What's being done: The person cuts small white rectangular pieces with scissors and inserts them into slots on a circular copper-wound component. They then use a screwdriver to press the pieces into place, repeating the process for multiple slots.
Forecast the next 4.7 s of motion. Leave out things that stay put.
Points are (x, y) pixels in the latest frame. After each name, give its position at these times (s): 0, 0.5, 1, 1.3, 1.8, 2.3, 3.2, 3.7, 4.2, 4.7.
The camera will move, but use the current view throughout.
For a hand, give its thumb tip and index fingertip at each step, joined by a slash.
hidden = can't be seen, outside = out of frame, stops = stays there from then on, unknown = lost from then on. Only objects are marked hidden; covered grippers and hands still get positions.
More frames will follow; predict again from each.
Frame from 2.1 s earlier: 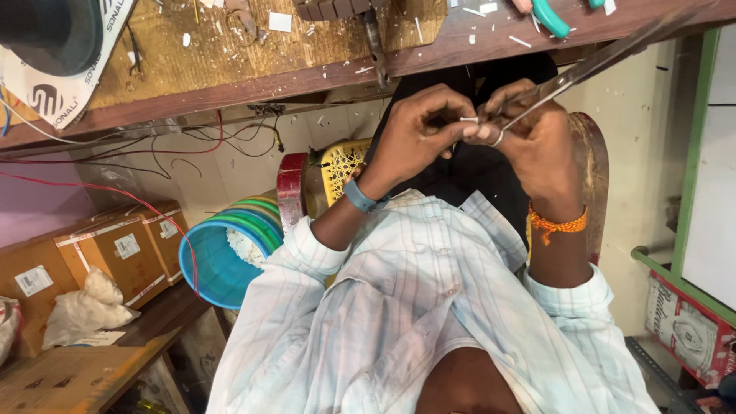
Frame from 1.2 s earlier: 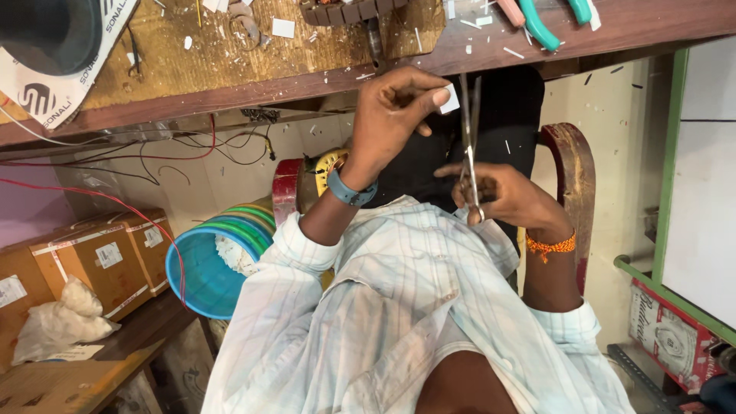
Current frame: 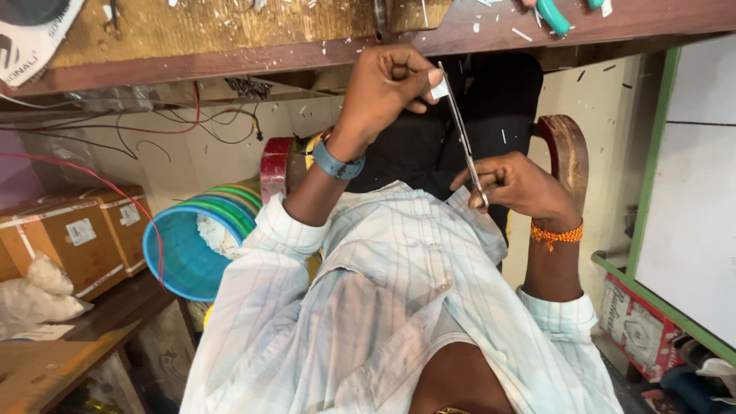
steel scissors: (465, 140) (579, 75) (540, 87) (543, 104) (590, 74) (449, 139) (451, 137) (449, 134) (449, 132) (609, 92)
small white insulation paper piece: (439, 87) (443, 106) (453, 129) (457, 120) (463, 104) (438, 86) (434, 91) (428, 92) (424, 85) (468, 108)
left hand: (437, 73)/(434, 80) (442, 108)/(435, 44) (456, 124)/(452, 94) (455, 126)/(458, 121) (451, 102)/(458, 91) (435, 78)/(436, 76) (431, 82)/(431, 85) (425, 81)/(426, 83) (421, 71)/(425, 76) (467, 107)/(458, 107)
right hand: (473, 200)/(457, 186) (473, 128)/(489, 84) (461, 127)/(467, 101) (453, 127)/(469, 105) (473, 120)/(491, 91) (444, 216)/(422, 170) (449, 219)/(430, 175) (451, 208)/(441, 188) (453, 200)/(448, 187) (480, 108)/(508, 85)

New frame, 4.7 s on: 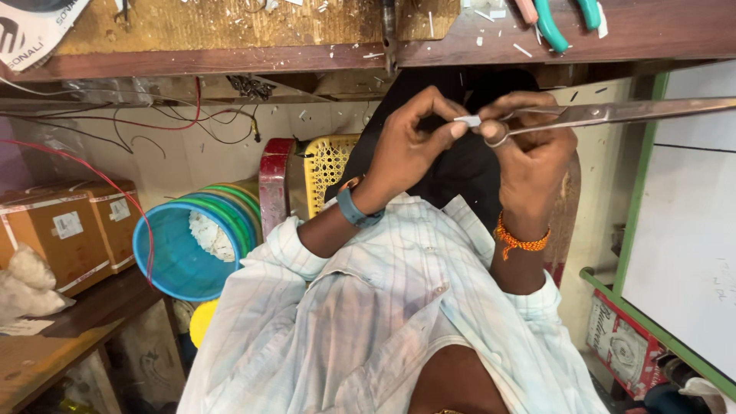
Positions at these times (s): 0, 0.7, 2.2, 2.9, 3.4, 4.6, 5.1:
steel scissors: (598, 114) (463, 149) (584, 134) (584, 108) (448, 141) hidden outside
small white insulation paper piece: (467, 121) (454, 108) (431, 88) (472, 134) (448, 95) (420, 115) (438, 127)
left hand: (466, 120)/(457, 120) (447, 104)/(450, 102) (429, 91)/(430, 90) (462, 132)/(471, 120) (440, 89)/(444, 87) (409, 118)/(408, 108) (426, 131)/(425, 128)
right hand: (480, 121)/(506, 102) (454, 224)/(442, 175) (496, 197)/(491, 149) (481, 145)/(499, 122) (430, 220)/(421, 172) (643, 130)/(627, 107) (443, 128)/(446, 117)

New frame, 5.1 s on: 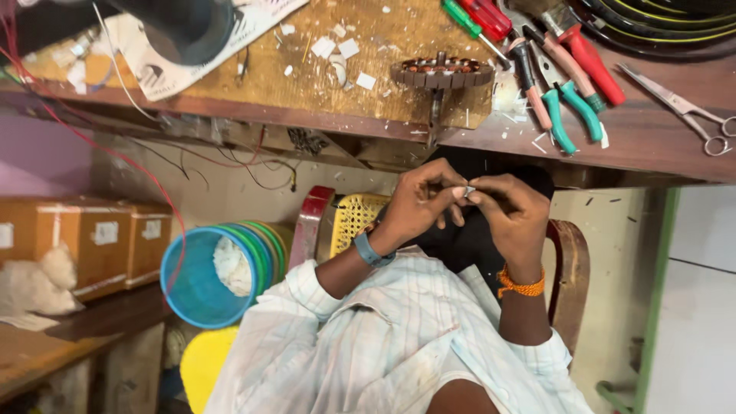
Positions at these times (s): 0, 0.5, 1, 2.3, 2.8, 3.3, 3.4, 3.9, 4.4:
small white insulation paper piece: (469, 190) (471, 188) (473, 178) (477, 210) (462, 233) (460, 224) (460, 222) (459, 214) (451, 227)
left hand: (459, 191)/(457, 190) (461, 186)/(464, 187) (465, 179)/(463, 178) (475, 208)/(471, 205) (450, 236)/(452, 233) (441, 225)/(442, 219) (441, 222)/(442, 216) (450, 230)/(455, 209) (444, 232)/(451, 220)
right hand: (473, 191)/(477, 183) (479, 196)/(485, 191) (481, 179)/(478, 170) (480, 212)/(493, 211) (467, 233)/(467, 225) (454, 212)/(449, 208) (454, 205)/(451, 204) (466, 211)/(469, 208) (457, 223)/(460, 221)

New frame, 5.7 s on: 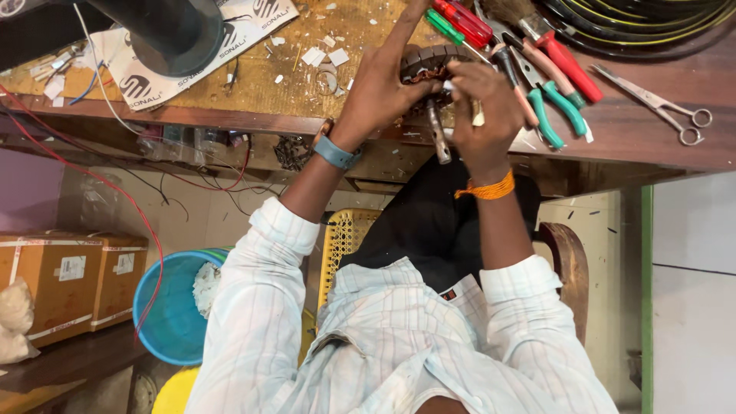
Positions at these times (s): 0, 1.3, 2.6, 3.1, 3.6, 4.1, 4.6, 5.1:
small white insulation paper piece: (447, 85) (438, 104) (463, 87) (464, 89) (458, 88) (453, 90) hidden hidden
copper-wound stator with shaft: (428, 69) (426, 74) (444, 76) (439, 76) (436, 78) (433, 80) (440, 82) (431, 70)
left hand: (434, 84)/outside (427, 93)/(431, 63) (452, 99)/(441, 57) (451, 100)/(442, 52) (450, 102)/(442, 55) (451, 104)/(446, 50) (445, 102)/(448, 52) (435, 87)/(433, 44)
right hand: (452, 82)/(455, 81) (443, 96)/(450, 97) (469, 85)/(478, 85) (464, 85)/(476, 86) (470, 86)/(469, 86) (466, 85)/(459, 84) (454, 87)/(451, 85) (459, 84)/(441, 69)

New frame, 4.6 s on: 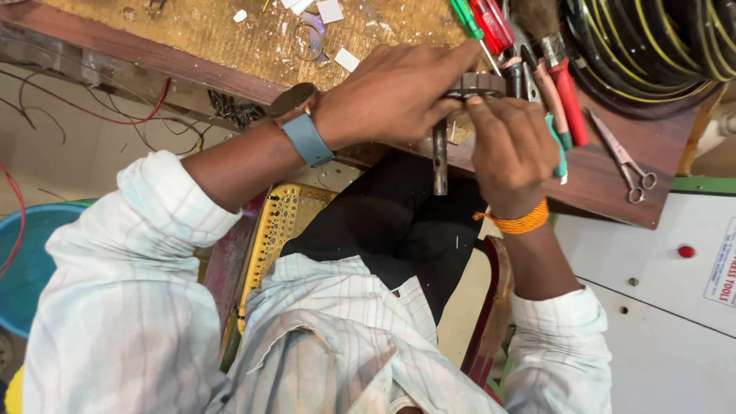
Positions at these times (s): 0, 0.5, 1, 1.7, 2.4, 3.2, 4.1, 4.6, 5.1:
small white insulation paper piece: hidden hidden hidden hidden hidden (435, 101) (435, 112) (434, 128) hidden
copper-wound stator with shaft: (460, 87) (455, 70) (454, 57) (451, 67) (458, 60) (430, 93) (432, 102) (430, 118) (428, 134)
left hand: (451, 106)/(472, 48) (449, 89)/(460, 33) (448, 77)/(460, 20) (446, 83)/(464, 35) (445, 80)/(466, 20) (435, 115)/(433, 59) (433, 120)/(424, 85) (429, 136)/(421, 101) (424, 162)/(415, 124)
right hand: (474, 99)/(475, 97) (487, 101)/(475, 79) (482, 100)/(474, 67) (484, 116)/(477, 82) (478, 91)/(474, 75) (437, 103)/(461, 67) (441, 115)/(453, 92) (438, 129)/(454, 106) (446, 147)/(455, 126)

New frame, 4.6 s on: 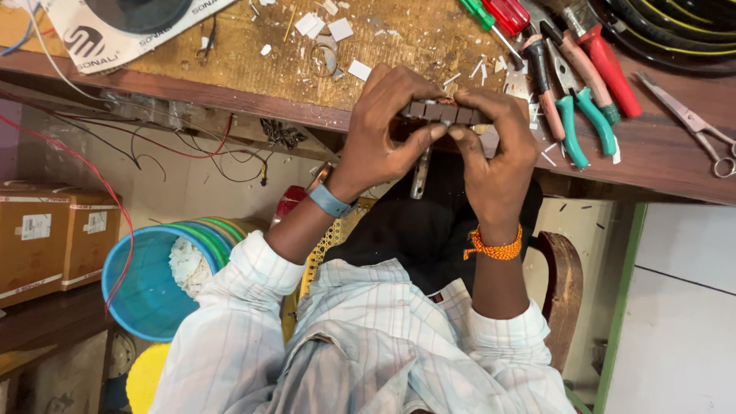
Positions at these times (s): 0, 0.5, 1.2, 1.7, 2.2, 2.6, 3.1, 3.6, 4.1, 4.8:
copper-wound stator with shaft: (440, 114) (444, 130) (450, 113) (451, 93) (451, 90) (452, 89) (452, 97) (443, 80) (449, 68) (447, 63)
green-handled screwdriver: (488, 23) (488, 23) (488, 23) (479, 20) (620, 132) (541, 88) (488, 125) (531, 74) (573, 55) (512, 105)
left hand: (443, 131)/(431, 98) (444, 158)/(430, 121) (455, 132)/(438, 85) (443, 103)/(452, 67) (450, 106)/(458, 62) (454, 105)/(460, 57) (451, 110)/(455, 77) (440, 99)/(457, 43) (441, 82)/(460, 33) (442, 74)/(453, 21)
right hand: (447, 124)/(465, 98) (462, 140)/(470, 119) (553, 83)/(528, 59) (506, 29)/(506, 6) (608, 116)/(669, 96) (530, 87)/(635, 68) (490, 106)/(563, 93) (540, 61)/(624, 26) (573, 59)/(677, 4) (499, 95)/(564, 67)

